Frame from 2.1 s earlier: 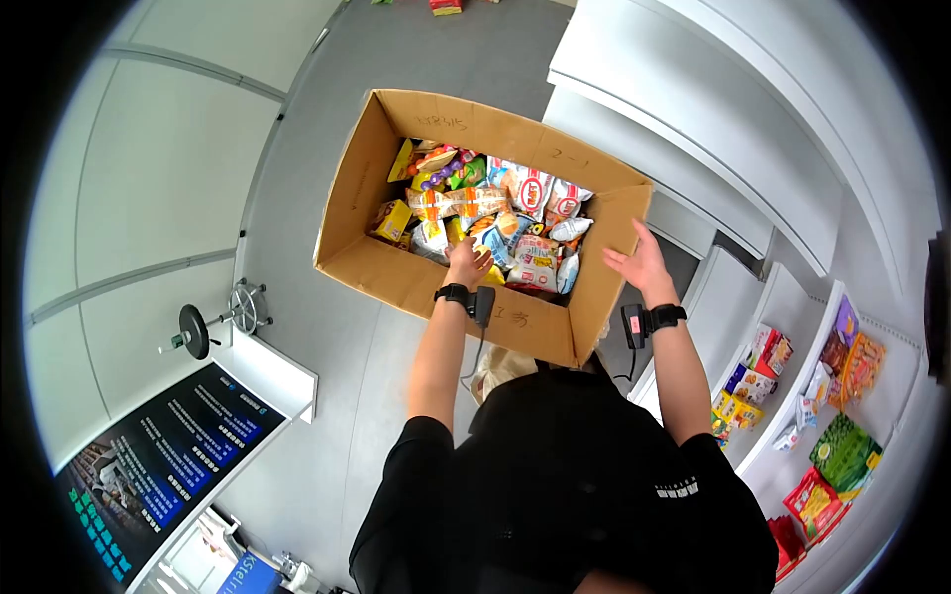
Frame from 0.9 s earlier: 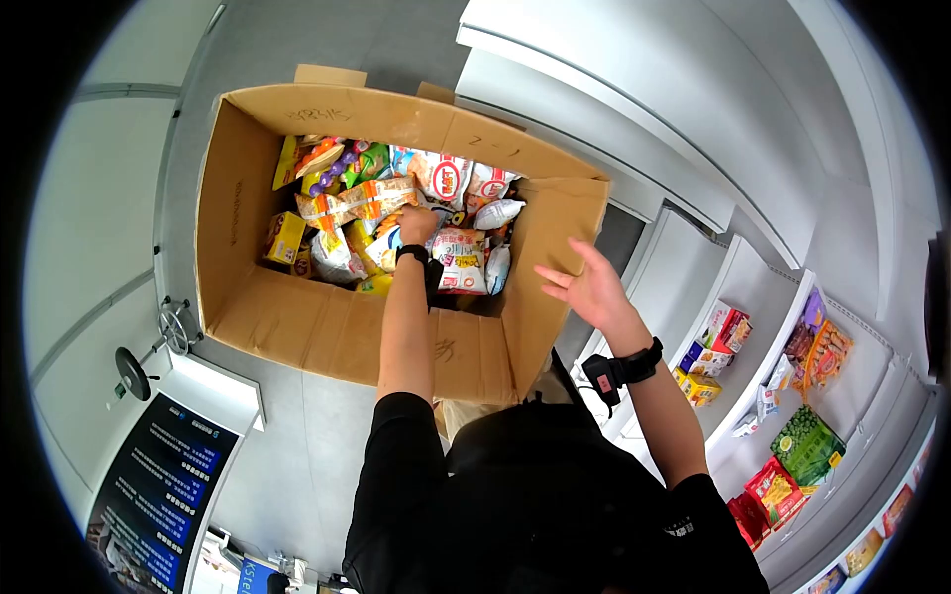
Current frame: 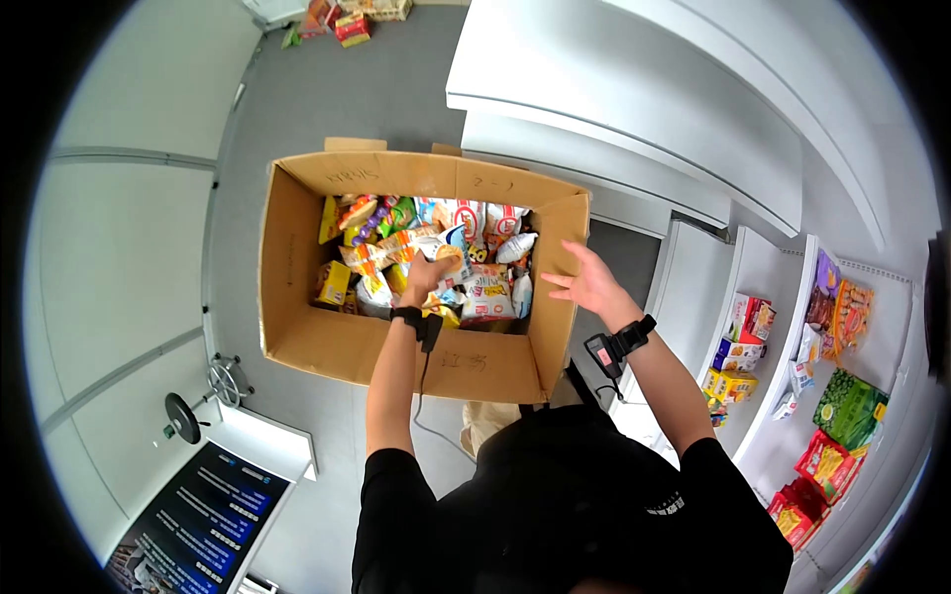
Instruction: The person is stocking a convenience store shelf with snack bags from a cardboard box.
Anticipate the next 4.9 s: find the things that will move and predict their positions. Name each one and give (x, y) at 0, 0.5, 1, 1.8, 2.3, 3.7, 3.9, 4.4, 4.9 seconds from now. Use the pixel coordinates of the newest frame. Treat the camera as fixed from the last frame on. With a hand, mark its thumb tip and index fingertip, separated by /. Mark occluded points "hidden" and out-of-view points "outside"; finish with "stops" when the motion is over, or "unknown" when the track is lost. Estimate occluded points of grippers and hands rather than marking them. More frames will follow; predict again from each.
small white and blue cake packet: (447, 252) (462, 328) (518, 384) (705, 466) (726, 469) (776, 427) stops
left hand: (455, 258)/(439, 255) (454, 331)/(456, 315) (509, 389)/(512, 359) (707, 484)/(704, 467) (725, 483)/(721, 464) (773, 398)/(767, 387) (773, 400)/(768, 391) (765, 418)/(759, 404) (726, 460)/(724, 448)
right hand: (567, 242)/(564, 244) (579, 291)/(575, 276) (552, 416)/(537, 390) (704, 494)/(703, 468) (725, 489)/(721, 473) (779, 440)/(766, 434) (779, 445)/(765, 438) (758, 462)/(750, 447) (729, 489)/(724, 477)

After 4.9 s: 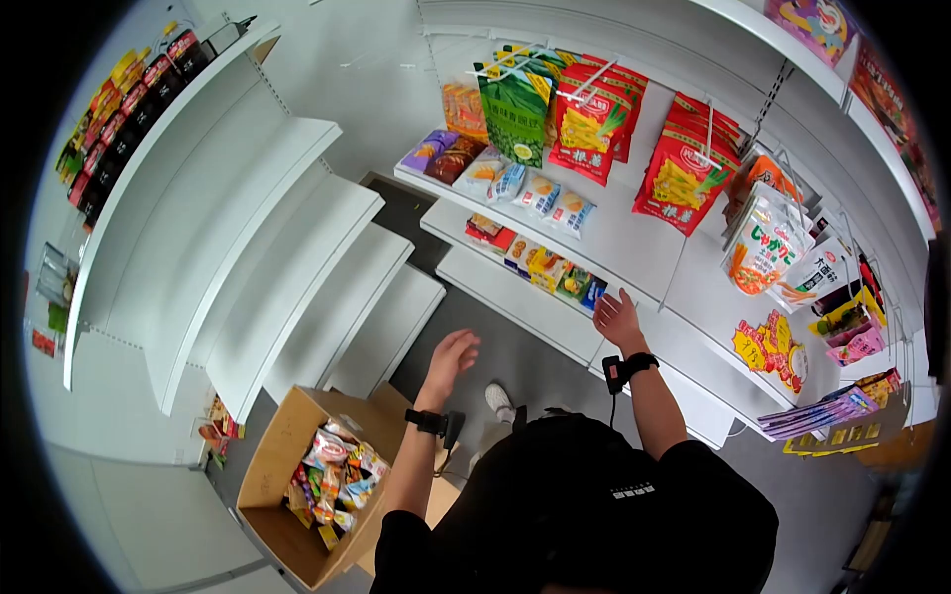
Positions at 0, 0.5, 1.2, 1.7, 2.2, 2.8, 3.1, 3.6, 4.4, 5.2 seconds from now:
white Panpan snack bag with red trim: hidden hidden hidden hidden (377, 459) (377, 459) (377, 459) (377, 459) (329, 453) (329, 460)
left hand: (468, 337)/(472, 332) (457, 417)/(462, 412) (400, 486)/(406, 478) (351, 502)/(357, 495) (337, 507)/(344, 501) (318, 486)/(329, 484) (344, 470)/(353, 471) (368, 475)/(375, 473) (327, 474)/(327, 467) (302, 481)/(304, 478)
right hand: (623, 289)/(604, 296) (613, 321)/(595, 327) (515, 342)/(505, 351) (426, 367)/(423, 377) (352, 397)/(353, 406) (302, 392)/(330, 395) (289, 398)/(319, 400) (292, 404)/(318, 402) (293, 410)/(311, 408) (307, 446)/(310, 443)

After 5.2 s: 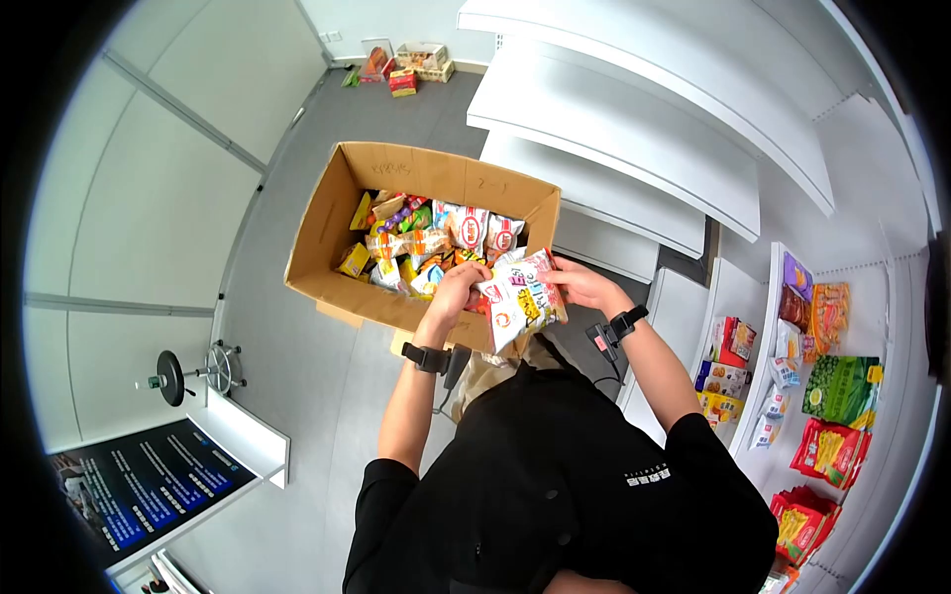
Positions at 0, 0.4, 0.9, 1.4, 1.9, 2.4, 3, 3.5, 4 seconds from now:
white Panpan snack bag with red trim: (520, 297) (556, 303) (707, 268) (748, 265) (775, 236) (785, 163) (828, 117) (820, 107) (814, 102)
left hand: (479, 274)/(486, 277) (521, 262)/(526, 257) (710, 309)/(695, 279) (757, 307)/(753, 285) (768, 267)/(765, 240) (781, 188)/(779, 158) (774, 143)/(766, 116) (771, 123)/(763, 117) (772, 122)/(764, 119)
right hand: (540, 275)/(530, 263) (584, 286)/(571, 274) (740, 291)/(721, 275) (785, 309)/(759, 294) (827, 258)/(814, 236) (819, 186)/(813, 172) (845, 129)/(843, 129) (834, 114)/(832, 114) (828, 108)/(827, 106)

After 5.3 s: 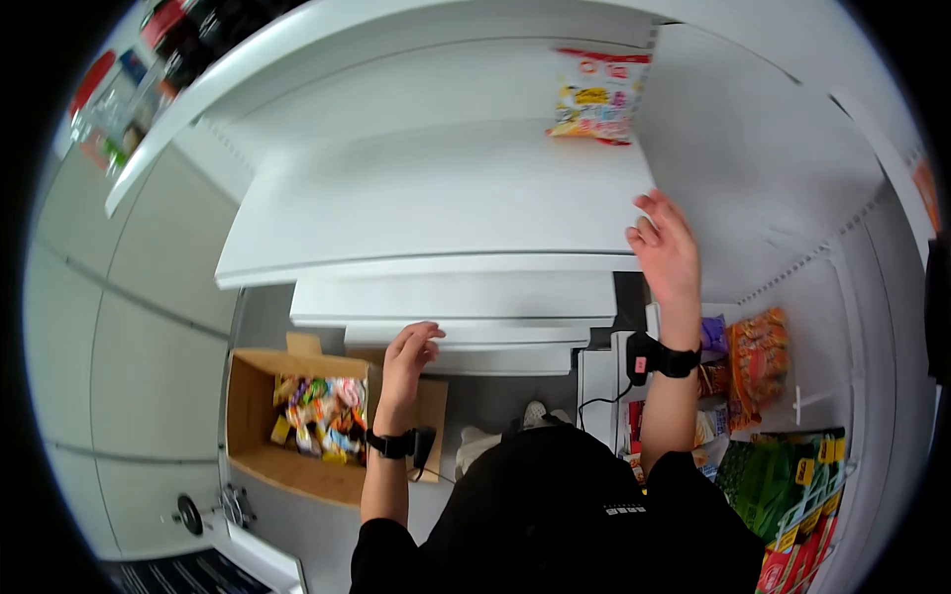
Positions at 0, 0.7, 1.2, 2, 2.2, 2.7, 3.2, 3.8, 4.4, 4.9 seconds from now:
white and red Oishi snack bag: (345, 389) (345, 389) (345, 389) (345, 389) (345, 389) (345, 389) (347, 390) (324, 397) (288, 404) (310, 411)
left hand: (422, 331)/(435, 327) (334, 443)/(342, 439) (308, 483)/(313, 479) (316, 437)/(323, 437) (325, 426)/(331, 428) (353, 406)/(361, 408) (361, 403)/(364, 406) (329, 405)/(329, 408) (305, 428)/(311, 436) (313, 463)/(317, 459)
right hand: (666, 211)/(652, 193) (489, 334)/(487, 328) (391, 374)/(390, 372) (341, 348)/(361, 351) (339, 353)/(353, 359) (342, 367)/(357, 365) (337, 365)/(353, 361) (335, 363)/(353, 358) (289, 404)/(295, 408) (318, 417)/(318, 405)

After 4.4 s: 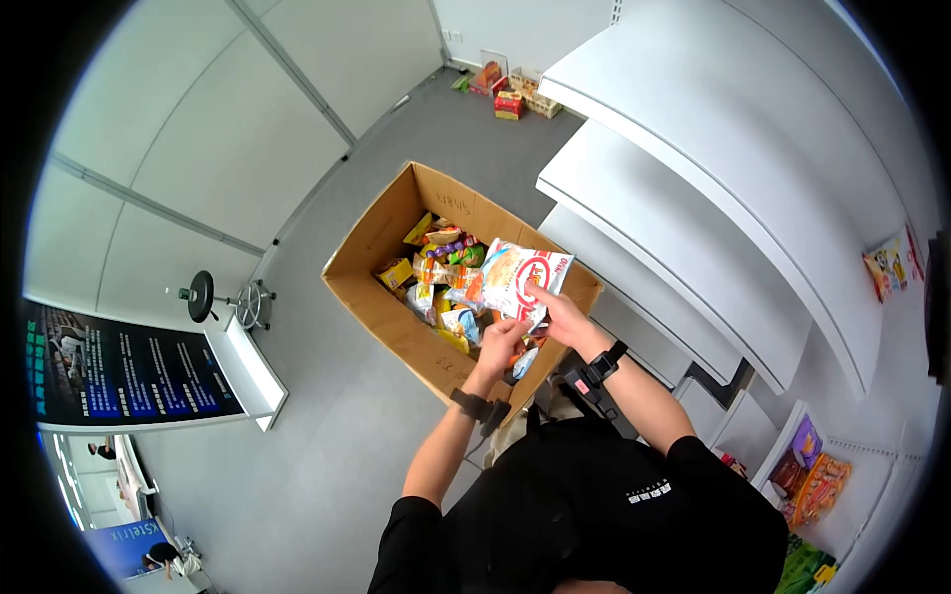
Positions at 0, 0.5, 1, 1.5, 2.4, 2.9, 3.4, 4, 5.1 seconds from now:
white and red Oishi snack bag: (523, 282) (581, 319) (679, 370) (798, 356) (908, 337) (905, 299) (903, 295) (895, 311) (891, 285)
left hand: (528, 322)/(528, 336) (571, 390)/(571, 385) (644, 386)/(679, 333) (768, 370)/(782, 320) (836, 341)/(849, 296) (836, 333)/(842, 299) (831, 333)/(840, 305) (832, 333)/(839, 306) (834, 338)/(840, 313)
right hand: (531, 285)/(523, 290) (596, 335)/(593, 317) (688, 384)/(688, 348) (831, 373)/(840, 343) (898, 363)/(901, 346) (899, 323)/(902, 310) (896, 314)/(900, 303) (890, 329)/(891, 317) (883, 306)/(886, 301)

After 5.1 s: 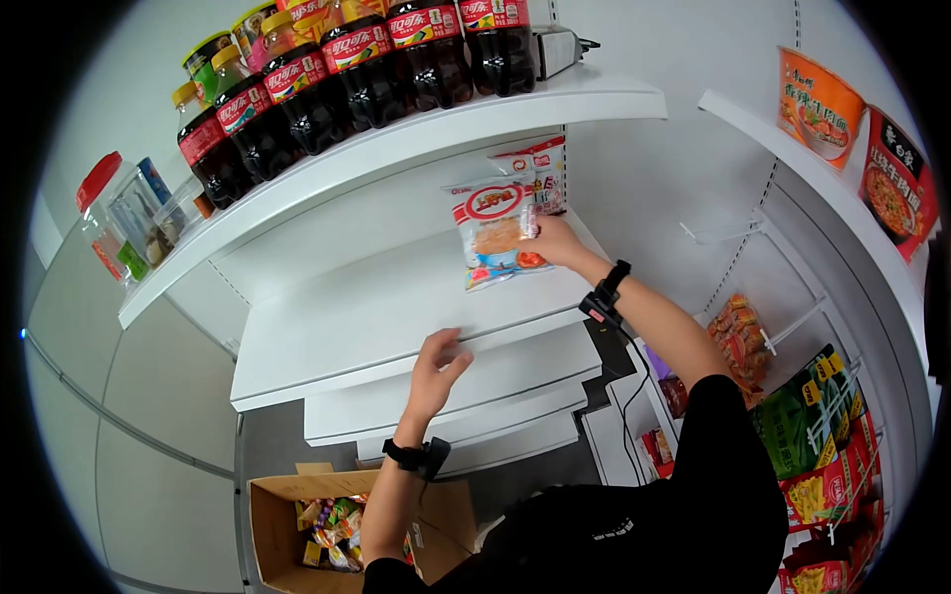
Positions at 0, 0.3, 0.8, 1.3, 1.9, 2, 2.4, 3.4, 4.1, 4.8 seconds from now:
white and red Oishi snack bag: (498, 229) (466, 203) (457, 200) (459, 208) stops
white and red Oishi snack bag: hidden hidden hidden hidden (396, 499) (396, 499) (396, 499) (396, 499) (394, 500) (374, 504)
left hand: (469, 357)/(459, 335) (460, 379)/(453, 357) (441, 391)/(435, 371) (442, 400)/(438, 385) (402, 504)/(404, 499) (396, 521)/(399, 518) (374, 563)/(379, 559) (385, 514)/(393, 515) (411, 491)/(409, 486) (376, 503)/(375, 505)
right hand: (520, 246)/(527, 233) (487, 222)/(495, 206) (477, 217)/(489, 203) (503, 232)/(510, 231) (534, 312)/(521, 311) (509, 325)/(499, 328) (401, 399)/(398, 401) (366, 477)/(378, 483) (373, 479)/(379, 480) (383, 483)/(397, 478)

